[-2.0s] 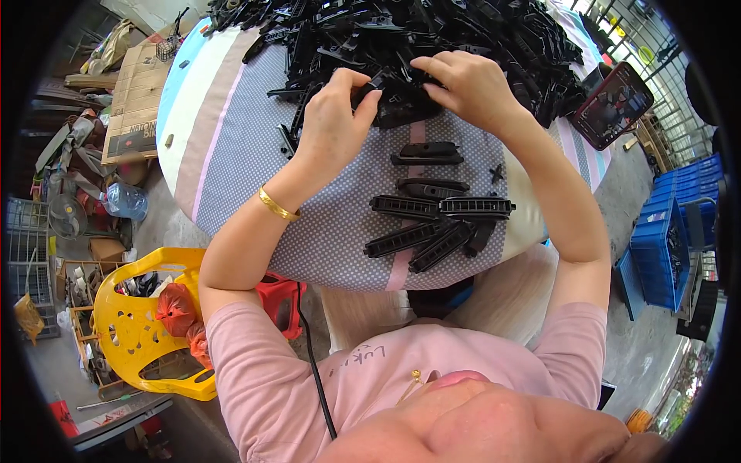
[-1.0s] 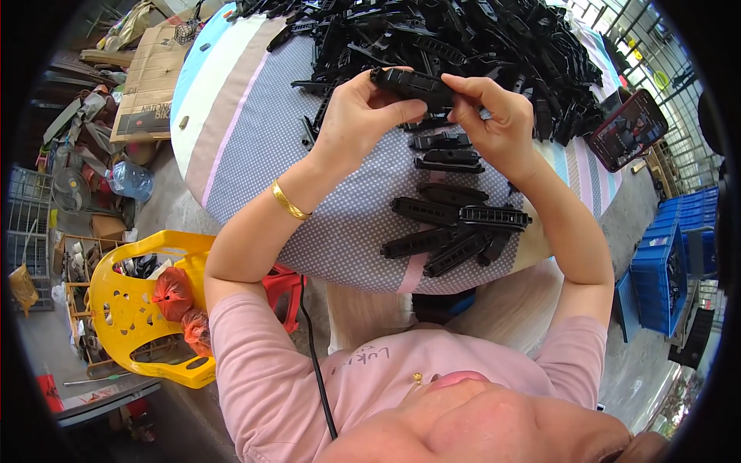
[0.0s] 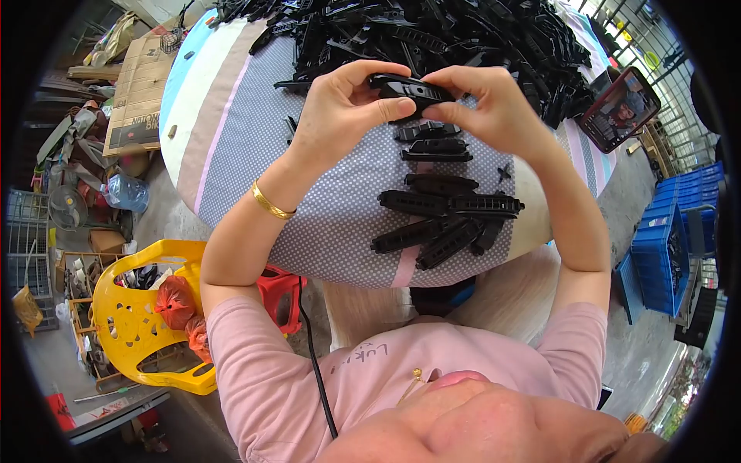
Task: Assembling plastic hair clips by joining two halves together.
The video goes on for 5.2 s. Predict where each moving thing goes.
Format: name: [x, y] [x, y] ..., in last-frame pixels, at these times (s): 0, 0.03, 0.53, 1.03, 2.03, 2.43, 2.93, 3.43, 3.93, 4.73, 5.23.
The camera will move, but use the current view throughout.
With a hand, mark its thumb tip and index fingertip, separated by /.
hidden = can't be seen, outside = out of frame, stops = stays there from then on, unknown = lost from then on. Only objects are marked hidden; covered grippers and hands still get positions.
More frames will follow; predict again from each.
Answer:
black toothed hair clip half: [411, 94] [413, 94] [457, 199] stops
black hair clip half: [411, 83] [412, 85] [450, 190] [450, 190] [450, 190] [450, 190] [450, 190] hidden hidden hidden hidden
black toothed hair clip half: [427, 131] [427, 131] [434, 129] [396, 98] [388, 87] [402, 91] [415, 93] [457, 179] stops
black hair clip half: hidden hidden hidden [429, 72] [406, 87] [407, 84] [415, 82] [452, 172] stops
black toothed hair clip half: hidden hidden hidden hidden hidden hidden hidden hidden [413, 105] [394, 79] [406, 81]
black hair clip half: hidden hidden hidden hidden hidden hidden hidden hidden [460, 89] [412, 113] [415, 97]
left hand: [410, 107]/[412, 73] [414, 114]/[416, 82] [434, 143]/[436, 125] [411, 112]/[398, 84] [391, 98]/[392, 68] [400, 98]/[395, 68] [408, 105]/[408, 71] [427, 133]/[429, 121] [408, 116]/[397, 100] [396, 79]/[409, 69] [402, 89]/[397, 88]
right hand: [437, 106]/[430, 73] [445, 102]/[434, 73] [489, 69]/[475, 48] [454, 82]/[436, 60] [422, 97]/[407, 78] [419, 103]/[409, 74] [424, 114]/[421, 87] [498, 70]/[482, 58] [473, 93]/[463, 81] [427, 122]/[411, 89] [422, 112]/[425, 89]

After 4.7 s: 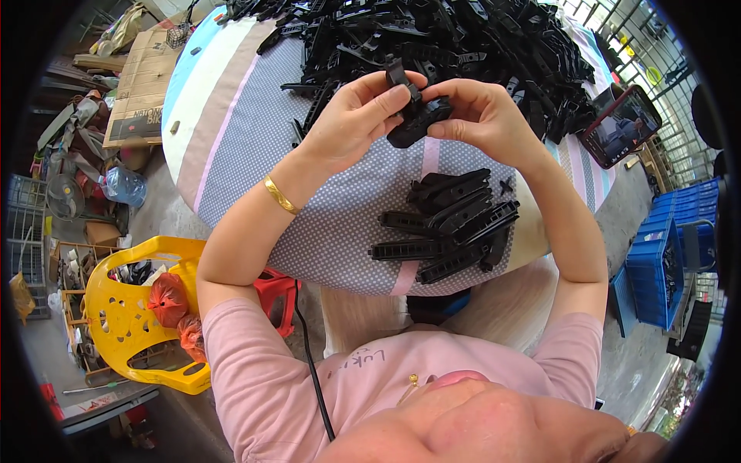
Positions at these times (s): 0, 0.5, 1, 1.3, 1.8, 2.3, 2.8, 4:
black toothed hair clip half: [404, 88] [415, 90] [425, 105] [424, 106] [449, 182] stops
black hair clip half: [419, 123] [423, 107] [428, 116] [426, 115] [445, 187] stops
black toothed hair clip half: hidden hidden hidden hidden [442, 107] [419, 100] [412, 109] [413, 94]
black hair clip half: hidden hidden hidden hidden hidden hidden [470, 73] [418, 85]
left hand: [406, 88]/[419, 79] [411, 98]/[406, 97] [419, 127]/[411, 97] [424, 134]/[417, 104] [432, 126]/[441, 101] [422, 113]/[424, 85] [415, 117]/[415, 94] [416, 110]/[409, 78]
right hand: [434, 132]/[420, 99] [430, 122]/[433, 99] [435, 132]/[431, 90] [446, 127]/[437, 95] [483, 79]/[465, 59] [470, 75]/[462, 54] [485, 66]/[477, 59] [434, 100]/[438, 78]

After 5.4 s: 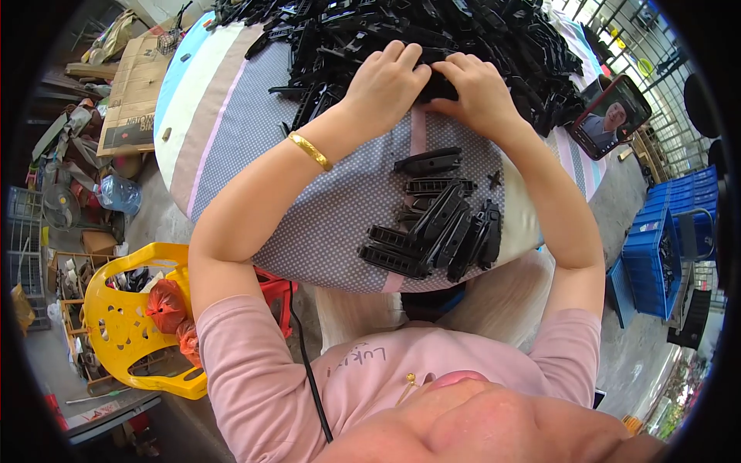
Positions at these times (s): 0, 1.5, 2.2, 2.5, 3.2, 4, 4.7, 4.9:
black toothed hair clip half: [421, 69] [403, 82] [411, 92] [462, 177] [462, 177] [462, 177] hidden hidden
black hair clip half: [438, 88] [410, 74] [413, 81] [465, 169] [465, 169] [465, 169] hidden hidden
black toothed hair clip half: hidden hidden hidden hidden [405, 91] [415, 91] [438, 169] [433, 170]
black hair clip half: hidden hidden hidden hidden [408, 74] [419, 80] [445, 162] [433, 163]
black hair clip half: hidden hidden hidden hidden hidden hidden [466, 90] [450, 89]
left hand: [409, 83]/[422, 69] [405, 93]/[401, 59] [414, 108]/[419, 78] [440, 156]/[441, 147] [408, 92]/[406, 70] [410, 93]/[408, 69] [443, 186]/[450, 172] [428, 117]/[431, 110]
right hand: [434, 99]/[436, 66] [421, 94]/[426, 79] [443, 95]/[438, 78] [475, 54]/[470, 42] [420, 86]/[416, 61] [424, 119]/[419, 82] [474, 94]/[459, 74] [453, 99]/[447, 78]

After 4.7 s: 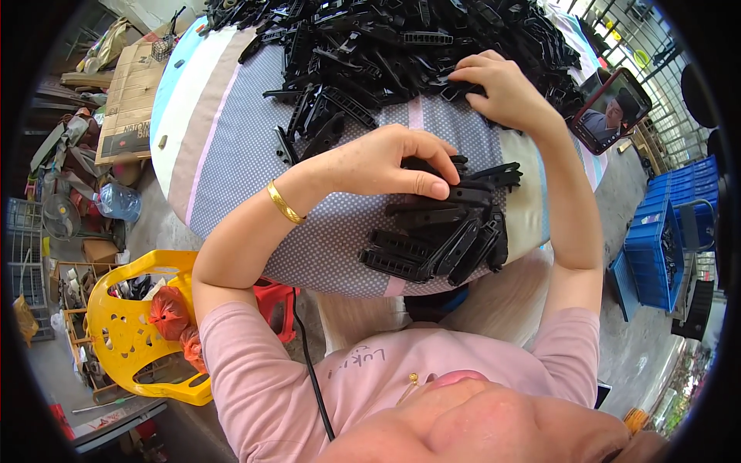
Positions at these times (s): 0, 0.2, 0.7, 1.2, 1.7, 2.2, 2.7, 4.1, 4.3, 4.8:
black hair clip half: [463, 88] [447, 87] [448, 67] [403, 86] [419, 85] [400, 89] [421, 119] [438, 172] stops
black toothed hair clip half: hidden hidden hidden [374, 88] [406, 88] [390, 91] [416, 126] [444, 179] stops
black toothed hair clip half: hidden hidden hidden hidden hidden hidden hidden [403, 85] [409, 84] [423, 93]
left hand: [442, 187]/[450, 172] [426, 117]/[429, 109] [386, 105]/[380, 91] [388, 93]/[390, 69] [381, 91]/[385, 69] [370, 91]/[376, 66] [399, 128]/[408, 108] [393, 78]/[397, 87] [412, 100]/[403, 83] [408, 113]/[405, 86]
right hand: [471, 92]/[456, 71] [450, 97]/[444, 76] [452, 49]/[434, 47] [419, 94]/[402, 71] [411, 101]/[405, 80] [392, 114]/[397, 86] [448, 47]/[434, 47] [423, 106]/[418, 84] [420, 104]/[417, 80] [425, 118]/[427, 86]

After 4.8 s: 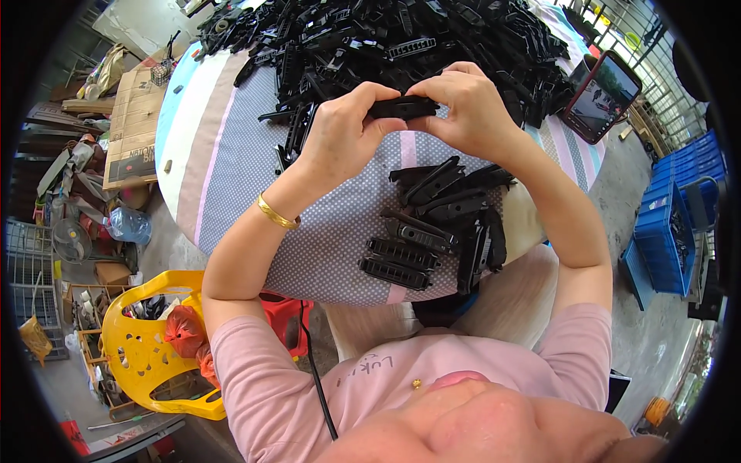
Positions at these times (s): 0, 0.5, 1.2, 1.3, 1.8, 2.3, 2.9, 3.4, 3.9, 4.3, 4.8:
black toothed hair clip half: [404, 103] [452, 147] stops
black hair clip half: [405, 111] [455, 139] stops
black toothed hair clip half: hidden hidden [385, 70] [390, 74] [397, 93] [406, 105] [439, 180] [439, 180] hidden hidden hidden
black hair clip half: hidden hidden [423, 74] [411, 88] [403, 106] [405, 113] [439, 189] stops
black toothed hair clip half: hidden hidden hidden hidden hidden hidden hidden [388, 82] [382, 102] [396, 100] [405, 104]
black hair clip half: hidden hidden hidden hidden hidden hidden hidden [457, 42] [404, 93] [392, 90] [401, 96]
left hand: [397, 124]/[391, 97] [422, 111]/[423, 94] [368, 69]/[395, 81] [370, 72]/[394, 84] [399, 118]/[395, 95] [406, 133]/[404, 104] [370, 86]/[384, 61] [385, 95]/[384, 70] [393, 113]/[393, 86] [393, 113]/[388, 81] [398, 122]/[400, 92]
right hand: [415, 127]/[413, 94] [467, 66]/[478, 49] [427, 94]/[422, 56] [420, 102]/[412, 73] [414, 113]/[405, 81] [426, 121]/[416, 100] [450, 73]/[436, 55] [460, 49]/[452, 28] [409, 106]/[401, 79] [411, 111]/[396, 79] [424, 113]/[412, 82]

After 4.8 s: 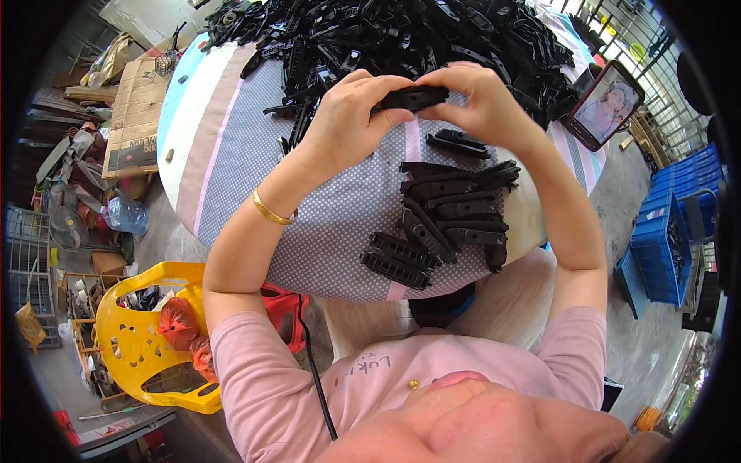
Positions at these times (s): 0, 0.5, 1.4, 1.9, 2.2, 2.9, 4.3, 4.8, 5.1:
black toothed hair clip half: [413, 102] [426, 163] [426, 163] [426, 163] [426, 163] [426, 163] hidden hidden hidden
black hair clip half: [415, 93] [429, 157] [429, 157] [429, 157] [429, 157] [429, 157] hidden hidden hidden
black toothed hair clip half: hidden hidden [399, 77] [402, 95] [402, 99] [410, 90] [436, 172] stops
black hair clip half: hidden [486, 107] [421, 82] [410, 78] [402, 82] [412, 81] [434, 163] stops
black toothed hair clip half: hidden hidden hidden hidden hidden hidden [398, 75] [413, 90] [418, 89]
left hand: [406, 120]/[409, 90] [431, 113]/[434, 91] [381, 74]/[401, 74] [402, 109]/[410, 87] [404, 101]/[401, 73] [412, 106]/[411, 74] [393, 70]/[415, 71] [401, 101]/[402, 76] [409, 102]/[409, 74]
right hand: [431, 112]/[421, 81] [493, 103]/[476, 87] [429, 92]/[423, 67] [426, 90]/[425, 79] [417, 95]/[419, 83] [430, 105]/[429, 78] [430, 73]/[423, 62] [421, 111]/[419, 69] [430, 108]/[430, 81]

